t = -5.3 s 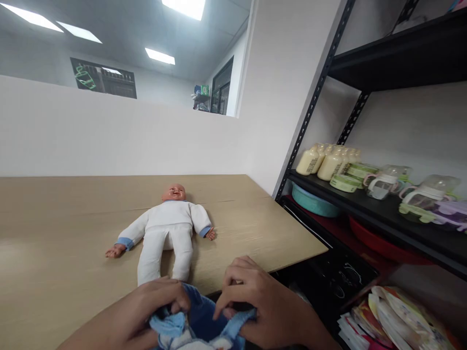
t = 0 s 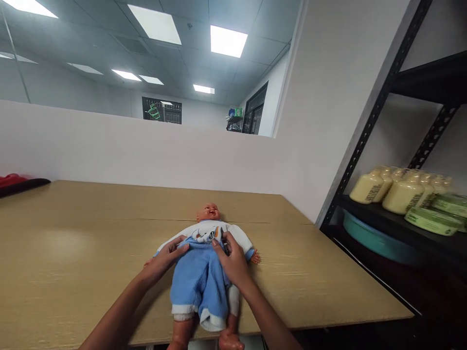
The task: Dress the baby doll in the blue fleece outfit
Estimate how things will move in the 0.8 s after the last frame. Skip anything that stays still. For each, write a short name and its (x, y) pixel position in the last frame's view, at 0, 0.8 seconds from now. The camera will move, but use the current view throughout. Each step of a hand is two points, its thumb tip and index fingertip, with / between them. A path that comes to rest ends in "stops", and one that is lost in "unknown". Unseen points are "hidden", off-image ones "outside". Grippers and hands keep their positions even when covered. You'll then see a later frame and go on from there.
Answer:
left hand: (191, 245)/(194, 245) (209, 264)/(206, 248)
right hand: (213, 242)/(216, 243) (223, 276)/(227, 265)

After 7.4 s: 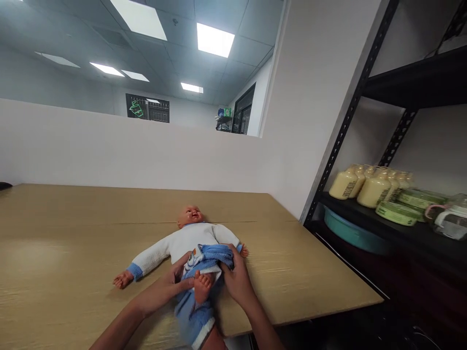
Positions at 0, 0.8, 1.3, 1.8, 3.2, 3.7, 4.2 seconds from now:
baby doll in white top: (196, 253) (197, 259) (195, 255) (189, 242) (192, 232) (196, 230) (197, 236)
blue fleece overalls: (201, 289) (204, 294) (197, 270) (187, 256) (192, 239) (195, 239) (197, 247)
left hand: (198, 277)/(199, 249) (195, 266)/(197, 259) (186, 242)/(185, 239) (179, 235)/(179, 233) (174, 240)/(181, 234) (179, 237)/(184, 234) (177, 243)/(187, 230)
right hand: (221, 265)/(218, 249) (230, 267)/(223, 259) (214, 227)/(215, 231) (204, 236)/(207, 236) (216, 238)/(210, 230) unknown

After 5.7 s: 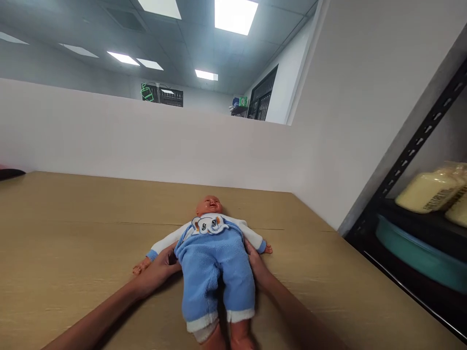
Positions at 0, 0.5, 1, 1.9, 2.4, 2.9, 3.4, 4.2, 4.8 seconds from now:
baby doll in white top: (213, 243) (211, 249) (213, 251) (211, 249) (210, 261) (215, 256) (211, 254) (214, 253) (217, 245)
blue fleece overalls: (215, 262) (212, 274) (217, 272) (215, 265) (213, 275) (219, 274) (216, 276) (221, 273) (221, 266)
left hand: (194, 263)/(198, 245) (189, 252)/(190, 237) (185, 239)/(183, 238) (184, 262)/(190, 256) (182, 233)/(179, 237) (184, 234)/(179, 236) (186, 251)/(174, 238) (182, 268)/(191, 264) (160, 251)/(161, 239)
right hand: (235, 247)/(233, 232) (237, 245)/(232, 237) (247, 236)/(246, 232) (190, 228)/(170, 223) (188, 239)/(176, 240) (187, 235)/(187, 241) (182, 233)/(184, 230) (200, 219)/(202, 222) (217, 213)/(217, 212)

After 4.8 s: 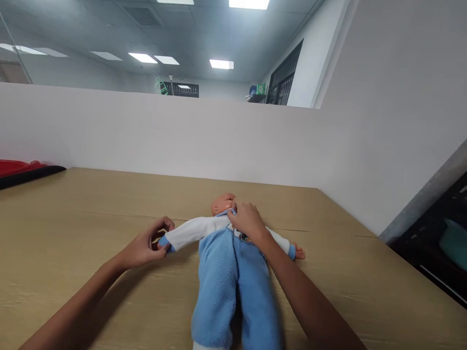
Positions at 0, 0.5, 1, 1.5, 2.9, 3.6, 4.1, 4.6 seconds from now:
baby doll in white top: (229, 246) (228, 249) (228, 250) (229, 255) (221, 255) (217, 254) stops
blue fleece overalls: (233, 268) (229, 272) (231, 278) (228, 277) (217, 280) (213, 281) (211, 277) (215, 275)
left hand: (170, 249)/(171, 237) (171, 243)/(172, 233) (227, 234)/(232, 226) (261, 242)/(263, 244) (250, 230)/(243, 233) (239, 218)/(236, 220) (232, 218)/(231, 220) (210, 214)/(207, 213)
right hand: (230, 211)/(230, 210) (240, 241)/(240, 236) (278, 262)/(274, 236) (276, 246)/(283, 231) (257, 230)/(255, 238) unknown

